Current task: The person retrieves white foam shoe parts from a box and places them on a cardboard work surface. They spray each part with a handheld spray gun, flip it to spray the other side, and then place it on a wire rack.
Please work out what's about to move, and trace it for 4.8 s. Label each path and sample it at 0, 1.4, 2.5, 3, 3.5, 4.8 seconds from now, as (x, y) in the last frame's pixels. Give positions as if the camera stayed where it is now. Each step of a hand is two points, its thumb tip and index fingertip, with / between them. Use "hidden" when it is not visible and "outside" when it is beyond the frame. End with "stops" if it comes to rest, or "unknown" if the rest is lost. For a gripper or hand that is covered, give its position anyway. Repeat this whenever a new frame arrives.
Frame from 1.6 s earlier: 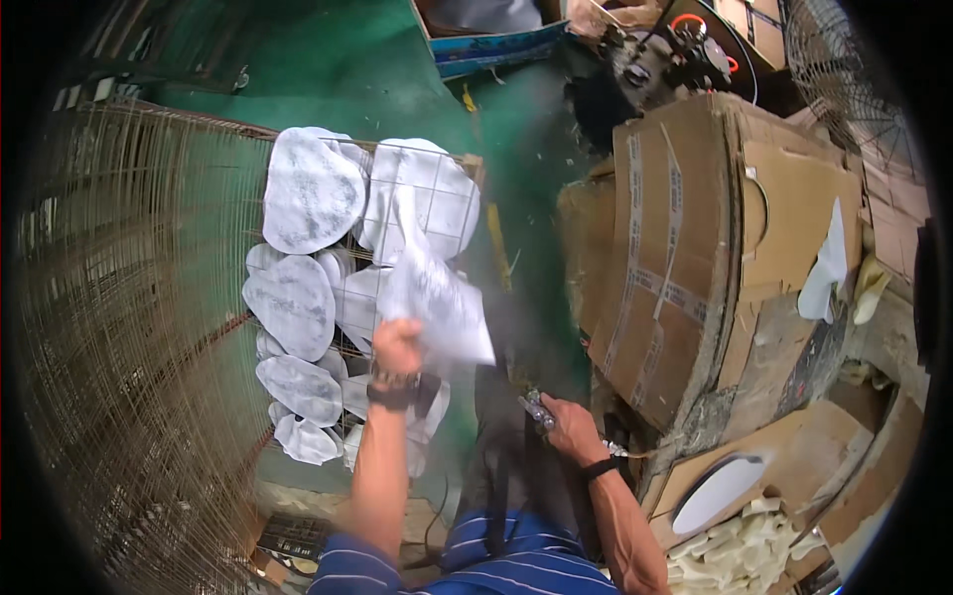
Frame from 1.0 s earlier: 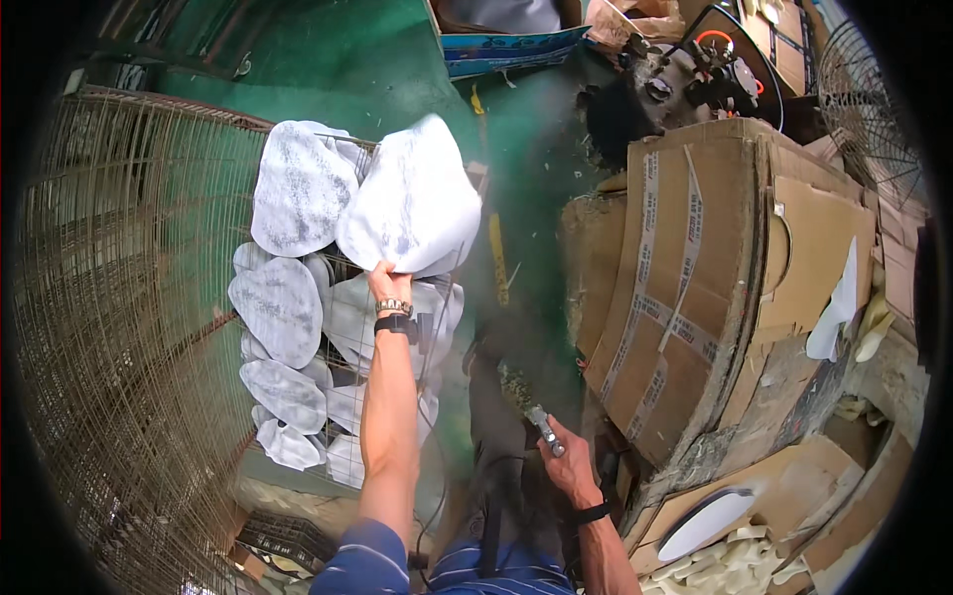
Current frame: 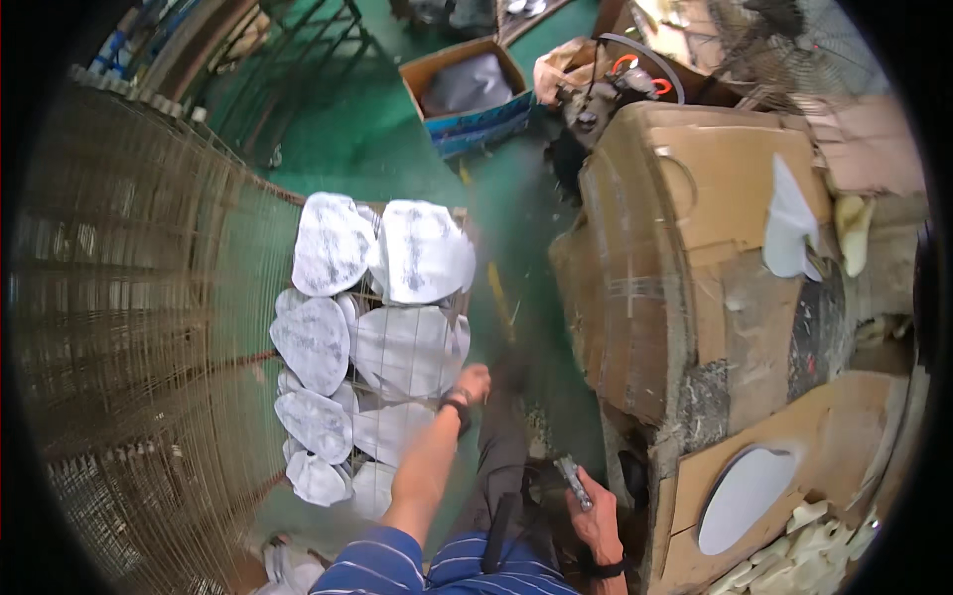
metal spray gun: (573, 480) outside outside outside outside outside
left hand: (488, 372)/(491, 367) (529, 431)/(536, 429) (545, 438)/(548, 443) (551, 437)/(554, 431) (551, 444)/(551, 442) (543, 428)/(549, 424)
right hand: (574, 493)/(583, 468) outside outside outside outside outside

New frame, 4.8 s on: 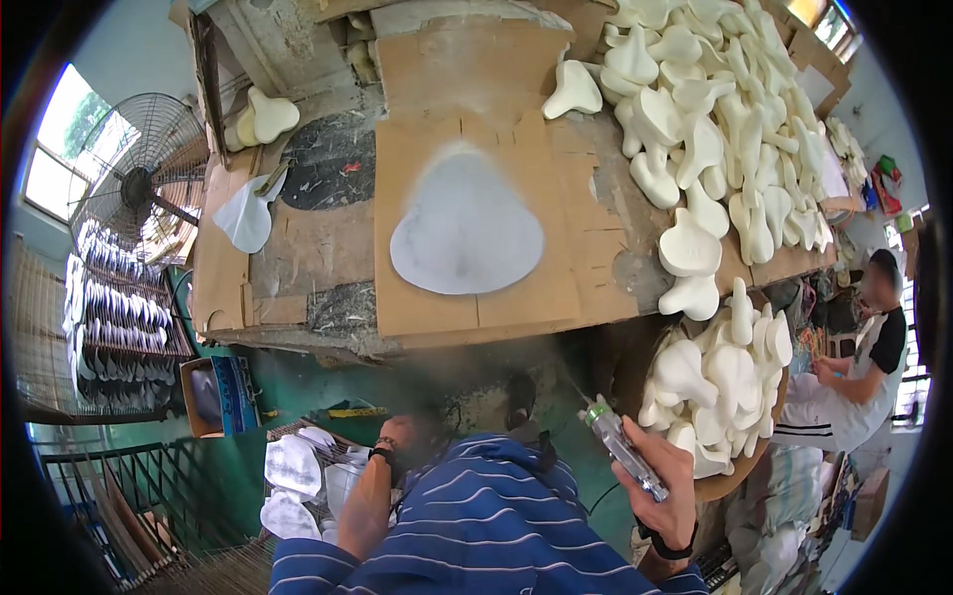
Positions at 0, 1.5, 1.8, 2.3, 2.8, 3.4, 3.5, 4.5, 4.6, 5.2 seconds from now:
metal spray gun: (622, 448) (606, 466) (632, 429) (607, 368) (561, 376) (503, 437) (477, 449) (399, 443) (400, 443) (416, 456)
white pear-shaped sheet: (466, 231) (471, 231) (483, 224) (481, 164) (324, 101) (281, 498) (294, 522) (347, 525) (346, 522) (345, 502)
left hand: (412, 425)/(413, 418) (420, 281)/(410, 274) (415, 282)/(402, 272) (417, 195)/(424, 179) (246, 190)/(254, 174) (310, 513)/(295, 485) (328, 526)/(314, 505) (393, 501)/(398, 503) (393, 499)/(400, 502) (415, 460)/(416, 457)
right hand: (620, 467)/(630, 418) (599, 488)/(619, 440) (622, 450)/(636, 401) (623, 398)/(626, 336) (576, 407)/(569, 346) (517, 456)/(499, 423) (487, 467)/(466, 437) (406, 460)/(408, 449) (407, 459)/(409, 449) (422, 474)/(418, 454)

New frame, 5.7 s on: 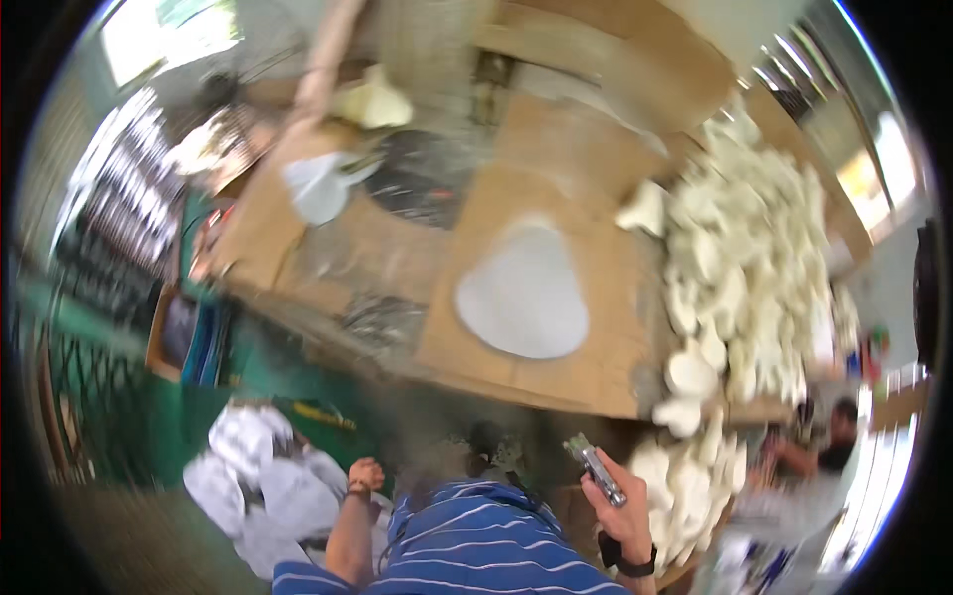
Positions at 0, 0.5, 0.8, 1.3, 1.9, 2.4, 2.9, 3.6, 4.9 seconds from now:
metal spray gun: (596, 469) (648, 470) (641, 446) (629, 455) (654, 461) (648, 414) (649, 435) (637, 428) (657, 426)
left hand: (372, 456)/(367, 467) (370, 429)/(373, 429) (369, 430)/(373, 435) (371, 432)/(373, 441) (383, 432)/(386, 434) (384, 427)/(386, 420) (381, 434)/(382, 429) (381, 433)/(384, 427) (387, 414)/(390, 423)
right hand: (590, 485)/(599, 453) (637, 485)/(659, 454) (631, 465)/(649, 424) (622, 477)/(634, 432) (645, 475)/(659, 448) (640, 426)/(653, 399) (642, 452)/(652, 420) (634, 445)/(646, 402) (648, 443)/(665, 407)

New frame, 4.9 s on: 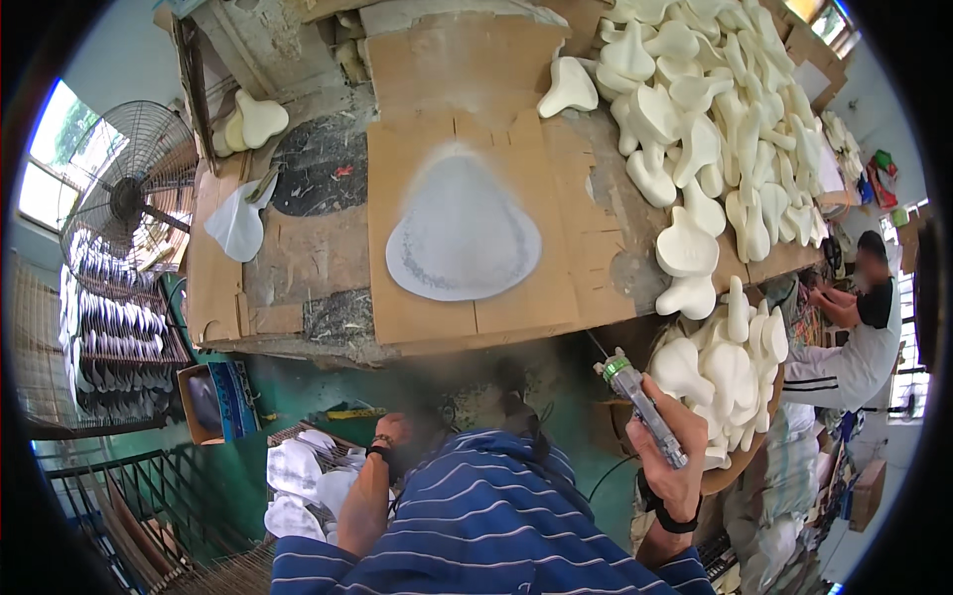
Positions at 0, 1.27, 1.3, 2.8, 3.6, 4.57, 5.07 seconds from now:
metal spray gun: (640, 408) (617, 428) (613, 428) (635, 356) (517, 366) (426, 444) (436, 451)
white pear-shaped sheet: (462, 235) (462, 235) (462, 235) (470, 170) (297, 553) (376, 585) (366, 576)
left hand: (398, 412)/(404, 420) (410, 385)/(409, 375) (410, 374)/(409, 365) (409, 179)/(412, 154) (358, 532)/(328, 510) (453, 547)/(447, 544) (443, 456)/(439, 457)
right hand: (632, 431)/(646, 380) (621, 464)/(619, 407) (617, 458)/(620, 401) (629, 377)/(637, 332) (529, 381)/(515, 371) (435, 453)/(425, 440) (451, 463)/(430, 447)

